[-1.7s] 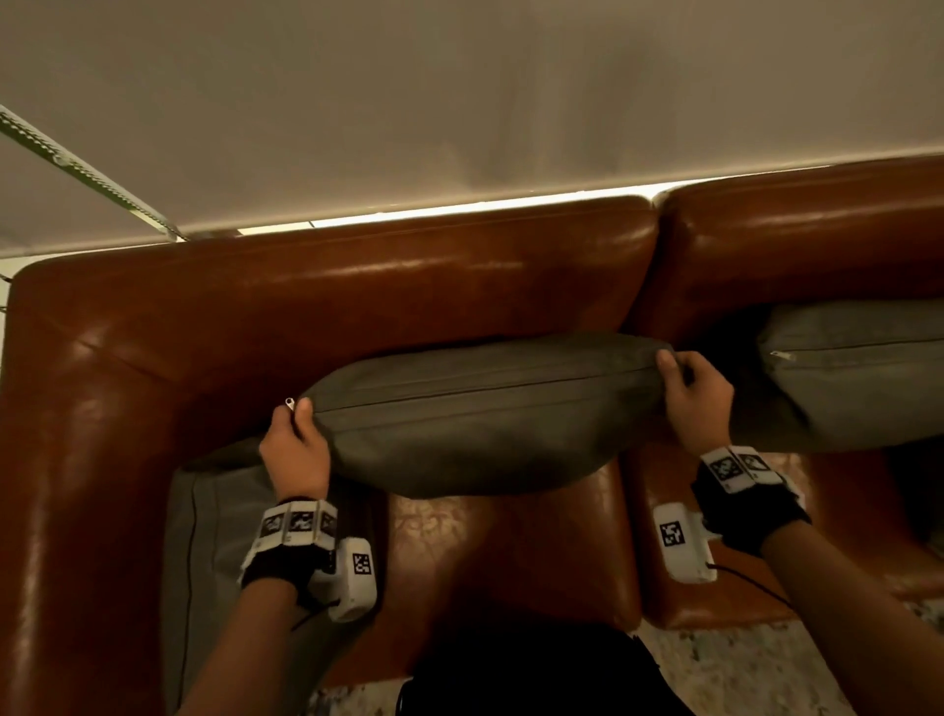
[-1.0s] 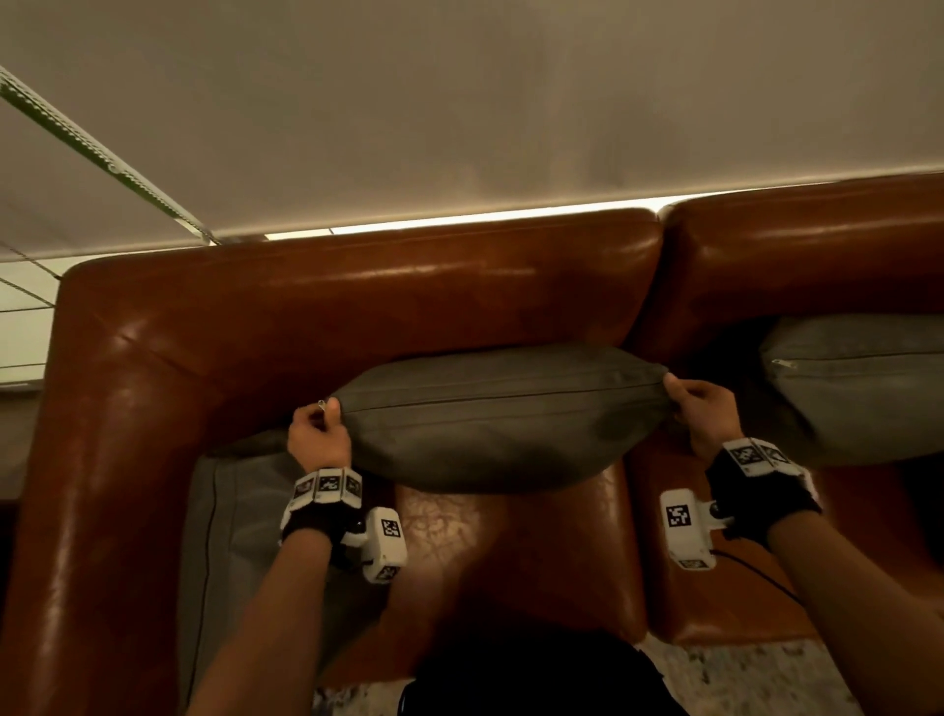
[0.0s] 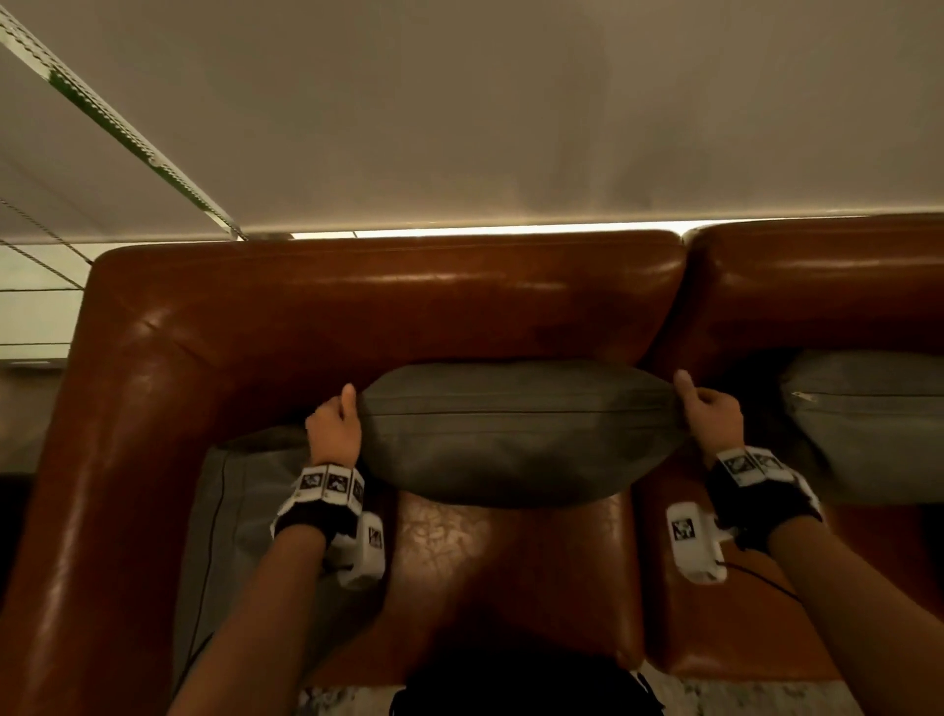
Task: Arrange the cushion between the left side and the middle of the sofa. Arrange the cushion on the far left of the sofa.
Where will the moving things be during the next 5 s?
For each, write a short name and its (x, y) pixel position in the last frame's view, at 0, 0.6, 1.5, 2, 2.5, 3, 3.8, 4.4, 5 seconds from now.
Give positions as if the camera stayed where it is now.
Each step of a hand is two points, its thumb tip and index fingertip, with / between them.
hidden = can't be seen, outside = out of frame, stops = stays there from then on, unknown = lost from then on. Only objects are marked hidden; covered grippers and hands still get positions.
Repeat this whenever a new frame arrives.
gray zippered cushion: (519, 431) (519, 439) (522, 425) (524, 425) (511, 419) (511, 419) (540, 401) stops
gray zippered cushion: (258, 554) (258, 554) (258, 554) (258, 554) (258, 554) (258, 554) (238, 583) (283, 679) (275, 686)
left hand: (349, 388)/(353, 403) (349, 425)/(345, 436) (349, 378)/(359, 399) (366, 371)/(371, 395) (346, 356)/(353, 380) (334, 394)/(329, 394) (220, 671)/(228, 664) outside outside
right hand: (679, 373)/(674, 394) (678, 423)/(676, 435) (690, 376)/(688, 391) (693, 372)/(682, 390) (682, 357)/(672, 382) (681, 367)/(697, 369) (228, 477)/(254, 434) (375, 628)/(374, 584) (357, 609)/(356, 603)

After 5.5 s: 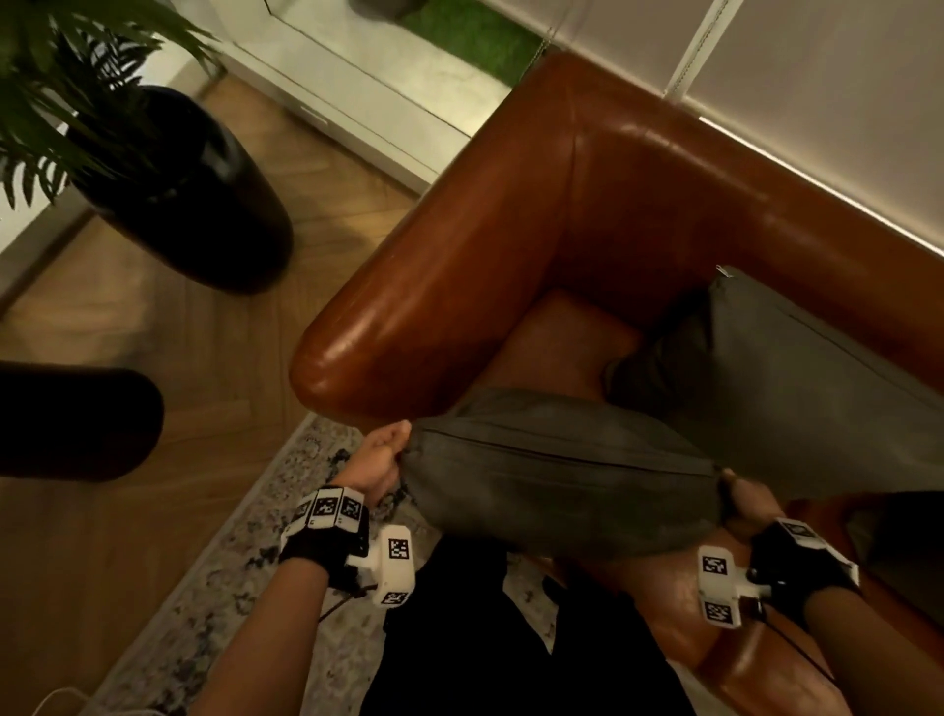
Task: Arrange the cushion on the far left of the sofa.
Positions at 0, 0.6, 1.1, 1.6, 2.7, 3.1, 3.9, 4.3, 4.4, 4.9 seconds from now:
gray zippered cushion: (563, 472) (657, 457) (612, 444) (631, 450) (631, 471) (544, 443) (508, 445) (532, 437) (529, 433) (543, 433)
left hand: (408, 421)/(431, 428) (563, 430)/(549, 426) (512, 401)/(486, 393) (515, 394)/(495, 395) (685, 417)/(637, 443) (368, 397)/(347, 410) (574, 483)/(573, 452) (425, 449)/(415, 473) (420, 439)/(417, 469) (407, 418)/(411, 435)
right hand: (720, 469)/(707, 478) (552, 430)/(536, 418) (743, 485)/(742, 484) (798, 489)/(785, 510) (669, 494)/(698, 399) (694, 432)/(698, 433) (619, 419)/(631, 412) (651, 395)/(663, 387) (630, 400)/(664, 392) (665, 401)/(667, 417)

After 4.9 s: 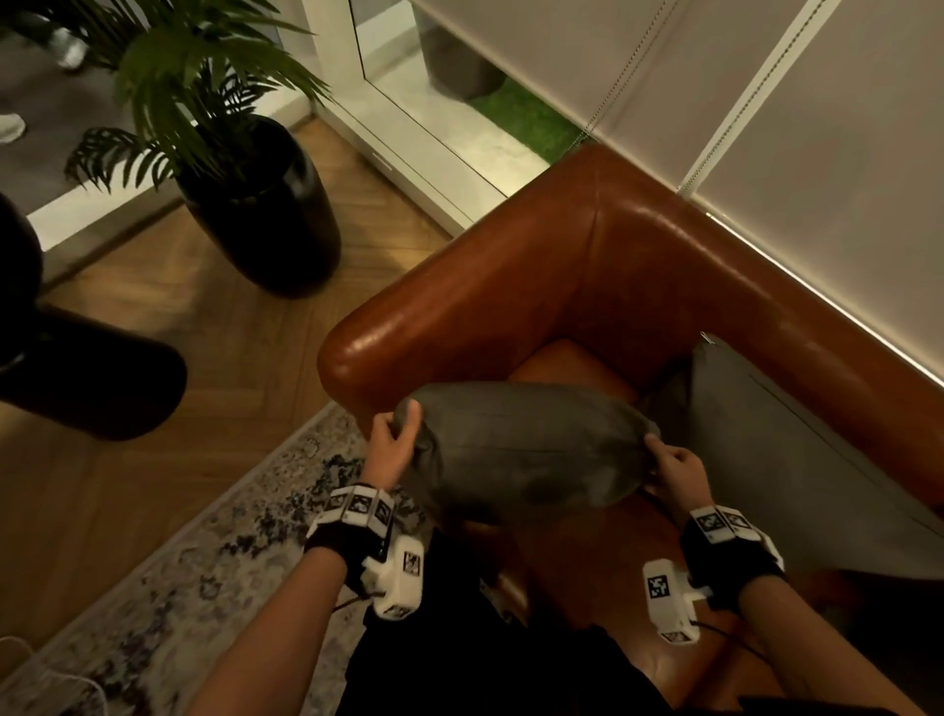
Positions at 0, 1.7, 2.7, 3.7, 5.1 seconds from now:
gray zippered cushion: (528, 446) (544, 343) (512, 346) (524, 375) (533, 373)
left hand: (413, 401)/(412, 421) (471, 378)/(457, 399) (484, 395)/(479, 329) (509, 395)/(488, 365) (435, 409)/(429, 424)
right hand: (641, 436)/(643, 455) (491, 428)/(485, 431) (566, 433)/(515, 411) (561, 380)/(503, 325) (599, 283)/(612, 296)

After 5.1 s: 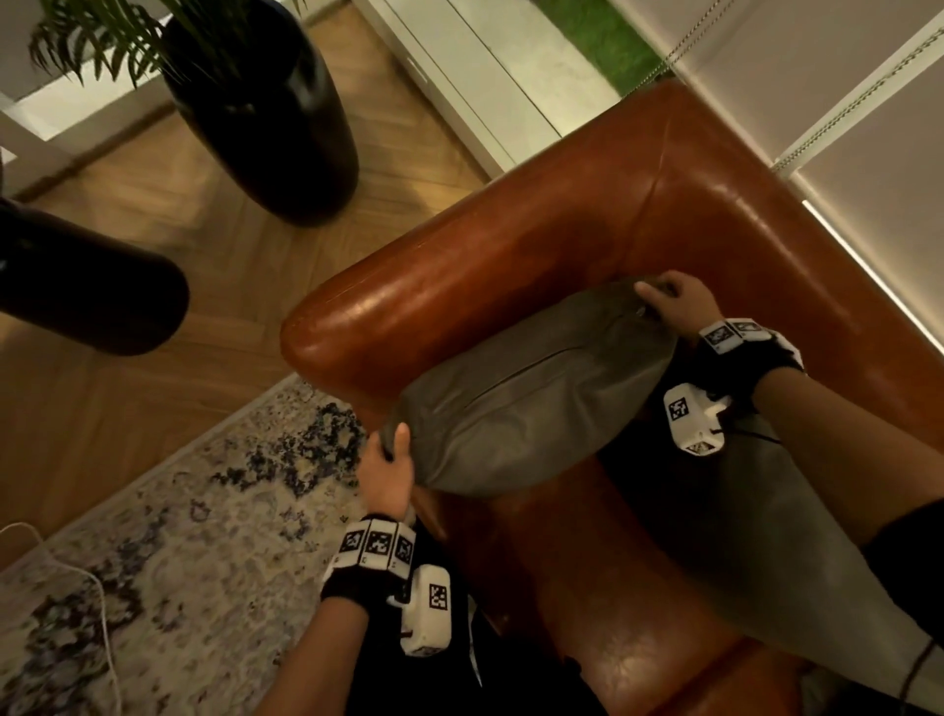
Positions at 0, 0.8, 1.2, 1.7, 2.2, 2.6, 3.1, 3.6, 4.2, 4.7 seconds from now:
gray zippered cushion: (531, 391) (536, 391) (538, 384) (552, 390) stops
left hand: (403, 422)/(398, 431) (403, 411)/(407, 434) (382, 410)/(392, 422) (395, 419)/(396, 432) (398, 430)/(396, 449) (393, 420)/(377, 423) (615, 405)/(611, 361) (389, 433)/(384, 440) (393, 432)/(396, 433) (420, 446)/(416, 462)
right hand: (636, 288)/(652, 304) (632, 275)/(640, 302) (666, 256)/(682, 284) (511, 400)/(493, 373) (668, 303)/(684, 307) (677, 302)/(690, 312) (703, 309)/(704, 313) (676, 291)/(685, 309) (669, 274)/(672, 296) (677, 274)/(679, 295)

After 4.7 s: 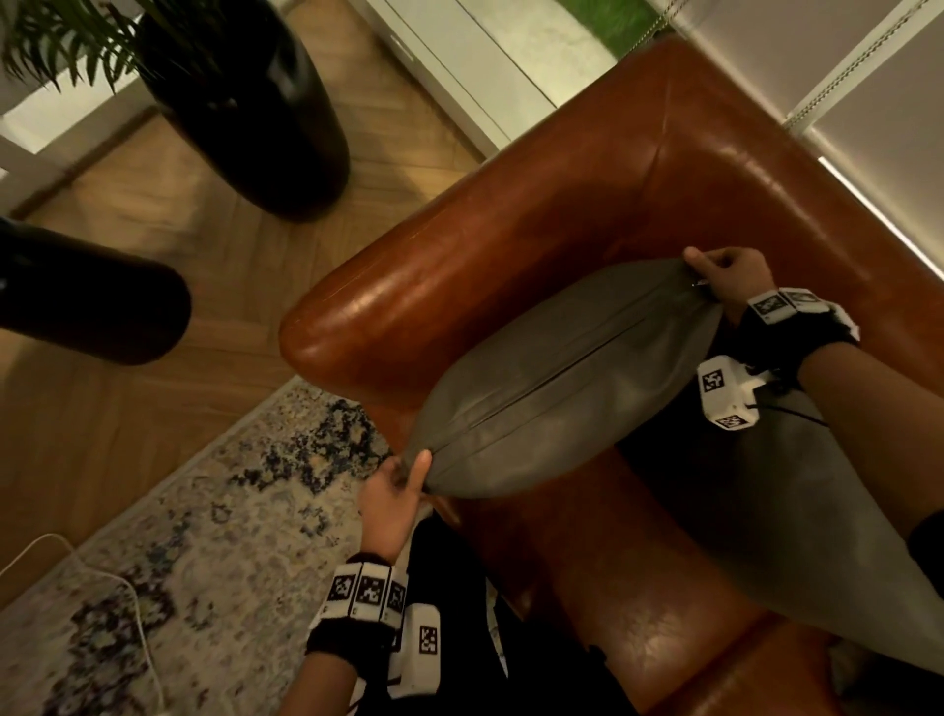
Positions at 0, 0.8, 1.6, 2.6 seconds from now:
gray zippered cushion: (563, 378) (561, 357) (547, 368) (555, 365)
left hand: (428, 443)/(425, 460) (415, 422)/(414, 432) (426, 422)/(394, 404) (520, 439)/(513, 389)
right hand: (686, 248)/(689, 269) (699, 247)/(713, 281) (650, 276)/(669, 239) (606, 313)/(608, 278)

